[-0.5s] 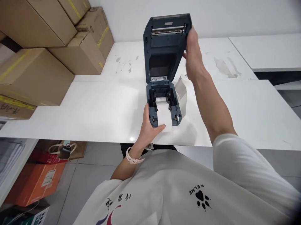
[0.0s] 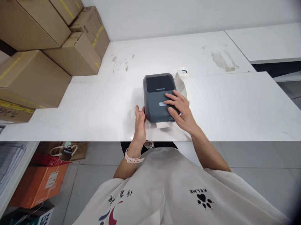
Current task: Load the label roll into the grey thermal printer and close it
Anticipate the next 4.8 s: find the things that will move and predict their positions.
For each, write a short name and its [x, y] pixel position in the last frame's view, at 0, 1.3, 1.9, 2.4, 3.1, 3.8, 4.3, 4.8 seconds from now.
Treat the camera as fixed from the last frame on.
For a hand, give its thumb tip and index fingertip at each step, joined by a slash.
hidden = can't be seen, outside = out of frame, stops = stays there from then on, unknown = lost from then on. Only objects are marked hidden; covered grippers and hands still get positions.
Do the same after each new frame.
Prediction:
grey thermal printer with hinged lid: [161, 97] [160, 98] [159, 79] [157, 70] stops
small narrow white label roll: [158, 97] [158, 97] [158, 97] [157, 96] [199, 92] hidden hidden [195, 94]
large wide white label roll: [182, 76] [182, 76] [182, 76] [182, 76] [182, 76] [187, 74] [159, 91] [158, 93]
left hand: [140, 109]/[137, 103] [158, 126]/[163, 132] [146, 104]/[141, 98] [150, 100]/[141, 83] [149, 100]/[140, 84] stops
right hand: [172, 106]/[164, 101] [165, 116]/[165, 102] [177, 40]/outside [158, 90]/[152, 91] [197, 96]/[194, 93] [175, 77]/[175, 74] [158, 98]/[156, 89] [159, 121]/[150, 106]

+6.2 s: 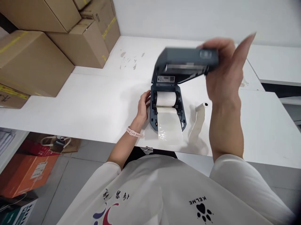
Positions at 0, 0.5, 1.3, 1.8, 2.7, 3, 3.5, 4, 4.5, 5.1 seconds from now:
grey thermal printer with hinged lid: [171, 79] [168, 103] [168, 103] [167, 104] [171, 77] [169, 74] stops
small narrow white label roll: [204, 106] [204, 106] [204, 106] [204, 106] [204, 106] [204, 106] [204, 106] [204, 106] [204, 106] [167, 97]
large wide white label roll: [166, 99] [166, 99] [166, 99] [166, 99] [166, 99] [166, 99] [166, 100] [207, 79] [194, 87] [194, 87]
left hand: [146, 92]/[153, 91] [160, 105]/[150, 92] [169, 135]/[161, 146] [150, 127]/[150, 132] [159, 99]/[150, 79] [157, 105]/[151, 86] [156, 105]/[153, 86] [156, 105]/[153, 86] stops
right hand: [233, 39]/[192, 51] [177, 115]/[187, 98] [176, 116]/[185, 99] [171, 111]/[184, 89] [218, 41]/[231, 2] [185, 39]/[199, 11] [162, 109]/[155, 91] [204, 90]/[202, 70] [209, 101]/[209, 87] [166, 99]/[158, 94]

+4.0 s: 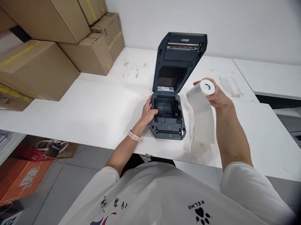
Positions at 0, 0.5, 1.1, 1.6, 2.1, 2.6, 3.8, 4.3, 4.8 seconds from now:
grey thermal printer with hinged lid: [169, 84] [169, 84] [169, 84] [169, 84] [169, 84] [169, 84] [169, 112] [166, 110] [167, 113]
small narrow white label roll: [204, 115] [204, 115] [167, 105] [164, 108] [164, 110] [166, 111] hidden hidden hidden
large wide white label roll: [205, 89] [193, 96] stops
left hand: [157, 112]/[154, 94] [158, 112]/[153, 94] [157, 112]/[152, 95] [157, 112]/[153, 94] [159, 112]/[154, 94] [162, 110]/[154, 94] [145, 107]/[147, 101] [168, 122]/[159, 107] [170, 140]/[168, 151]
right hand: [202, 100]/[200, 81] [208, 110]/[207, 97] [167, 107]/[159, 102] [167, 138]/[164, 123] [170, 135]/[163, 128] [170, 135]/[166, 132] [185, 113]/[175, 106] [181, 121]/[181, 104] [182, 123]/[176, 117]

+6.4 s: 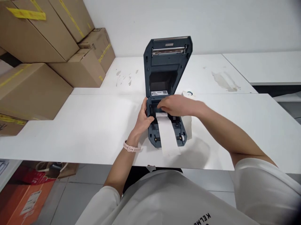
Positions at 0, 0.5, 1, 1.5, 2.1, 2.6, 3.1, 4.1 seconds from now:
small narrow white label roll: [162, 116] [194, 122] [201, 117] stops
large wide white label roll: [188, 96] [188, 96] [188, 96] [188, 96] [163, 113] stops
left hand: [158, 116]/[147, 97] [157, 116]/[145, 96] [156, 117]/[146, 97] [156, 117]/[146, 97] [155, 118]/[146, 97] [154, 118]/[149, 99] [155, 118]/[150, 99] [142, 104]/[146, 100]
right hand: [157, 108]/[159, 110] [197, 129]/[184, 123] [203, 121]/[198, 114] [186, 101]/[183, 92] [160, 122]/[156, 111] [162, 151]/[159, 130] [157, 151]/[157, 130] [217, 10]/[175, 35]

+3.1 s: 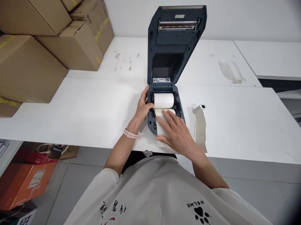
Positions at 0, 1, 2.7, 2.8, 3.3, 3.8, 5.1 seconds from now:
grey thermal printer with hinged lid: [166, 73] [166, 74] [164, 102] [165, 103] [165, 104] [172, 90] [165, 75]
large wide white label roll: [164, 101] [164, 101] [164, 101] [164, 101] [164, 101] [164, 101] [209, 76]
left hand: [154, 106]/[150, 85] [142, 90]/[146, 86] [167, 141]/[161, 148] [165, 141]/[160, 148] [147, 129]/[145, 117] [150, 105]/[147, 88] [155, 106]/[147, 85]
right hand: [155, 137]/[156, 117] outside/[187, 2] [173, 115]/[178, 99] [172, 114]/[178, 97] [176, 113]/[184, 96] [207, 96]/[203, 75] [199, 81]/[201, 55]

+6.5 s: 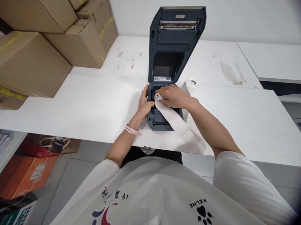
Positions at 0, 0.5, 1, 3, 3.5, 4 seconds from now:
grey thermal printer with hinged lid: [166, 72] [166, 72] [166, 72] [167, 101] [163, 102] [164, 101]
right hand: [162, 100]/[155, 96] [159, 140]/[158, 122] [162, 131]/[159, 122] [180, 97]/[172, 105] [169, 104]/[161, 95] [175, 104]/[173, 89]

